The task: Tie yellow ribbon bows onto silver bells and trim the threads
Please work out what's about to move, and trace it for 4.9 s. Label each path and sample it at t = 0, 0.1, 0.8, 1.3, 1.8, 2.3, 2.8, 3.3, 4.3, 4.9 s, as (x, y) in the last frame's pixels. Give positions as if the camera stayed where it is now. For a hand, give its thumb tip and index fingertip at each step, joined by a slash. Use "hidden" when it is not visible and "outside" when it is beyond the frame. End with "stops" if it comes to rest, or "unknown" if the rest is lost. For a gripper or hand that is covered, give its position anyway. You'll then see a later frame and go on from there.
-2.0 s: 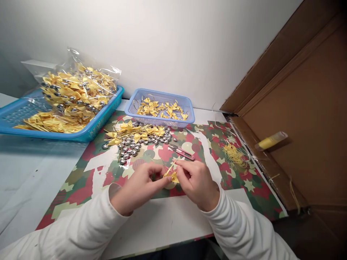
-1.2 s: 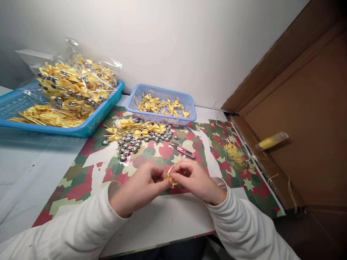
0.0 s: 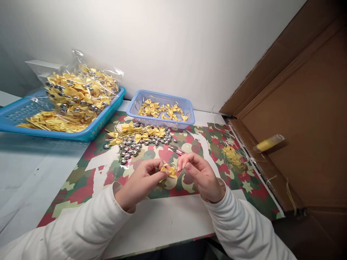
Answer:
yellow ribbon bow with silver bell: (170, 172) (170, 173) (168, 171) (164, 160) (165, 162) (165, 160) (165, 160) (165, 158) (166, 159) (167, 161)
left hand: (173, 170)/(165, 180) (174, 171)/(164, 182) (168, 172)/(165, 180) (166, 159)/(162, 164) (167, 159)/(159, 167) (165, 161)/(160, 171) (165, 161)/(160, 167) (163, 159)/(159, 168) (167, 160)/(158, 169) (167, 161)/(161, 171)
right hand: (187, 163)/(184, 170) (186, 163)/(183, 168) (179, 169)/(179, 173) (170, 173)/(170, 175) (174, 172)/(171, 175) (172, 174)/(172, 177) (171, 170)/(171, 173) (173, 168)/(172, 170) (176, 167)/(173, 171) (176, 168)/(175, 176)

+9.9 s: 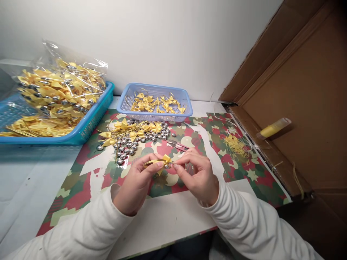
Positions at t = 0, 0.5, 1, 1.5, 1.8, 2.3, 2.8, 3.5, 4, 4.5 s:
left hand: (166, 162)/(158, 171) (167, 164)/(157, 173) (168, 164)/(158, 173) (167, 165)/(160, 172) (166, 166)/(167, 168) (166, 166)/(164, 171) (168, 166)/(163, 173) (168, 165)/(165, 172) (168, 164)/(165, 173) (169, 164)/(162, 173)

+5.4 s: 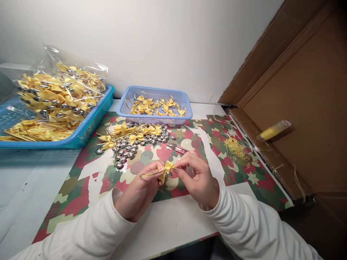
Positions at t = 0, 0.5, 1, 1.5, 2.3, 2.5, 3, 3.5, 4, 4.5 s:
yellow ribbon bow with silver bell: (168, 169) (167, 168) (168, 168) (167, 165) (165, 170) (167, 169) (169, 165) (169, 170) (170, 166) (165, 162)
left hand: (167, 169)/(162, 177) (167, 171)/(163, 177) (168, 168)/(160, 180) (166, 166)/(160, 176) (170, 172)/(166, 180) (170, 172)/(167, 180) (167, 162)/(158, 176) (170, 167)/(160, 170) (171, 167)/(161, 169) (164, 163)/(159, 166)
right hand: (176, 167)/(175, 173) (175, 167)/(174, 172) (177, 167)/(176, 174) (175, 167)/(173, 172) (173, 168)/(166, 168) (174, 170)/(169, 172) (196, 159)/(190, 165) (185, 165)/(180, 170) (182, 166)/(177, 172) (177, 164)/(171, 168)

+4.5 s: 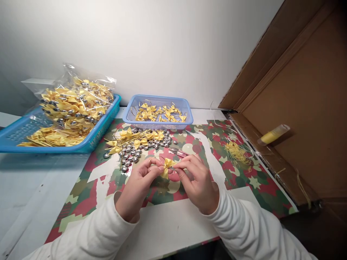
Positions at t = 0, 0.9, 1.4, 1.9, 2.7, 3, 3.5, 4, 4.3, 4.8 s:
left hand: (166, 166)/(162, 169) (172, 170)/(169, 164) (173, 171)/(168, 165) (173, 170)/(168, 165) (172, 169)/(168, 165) (172, 170)/(168, 165) (171, 169)/(165, 170) (172, 170)/(166, 171) (173, 170)/(166, 172) (174, 170)/(169, 173)

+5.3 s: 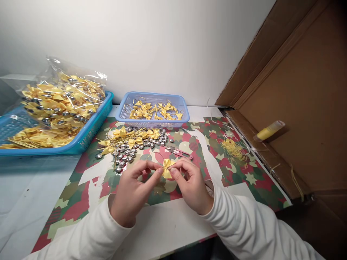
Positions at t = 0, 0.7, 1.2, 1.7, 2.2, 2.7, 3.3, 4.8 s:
right hand: (173, 168)/(170, 174) (175, 169)/(170, 175) (175, 169)/(170, 175) (174, 171)/(169, 176) (175, 171)/(169, 175) (166, 175)/(163, 175) (165, 179)/(174, 174) (165, 172)/(166, 174)

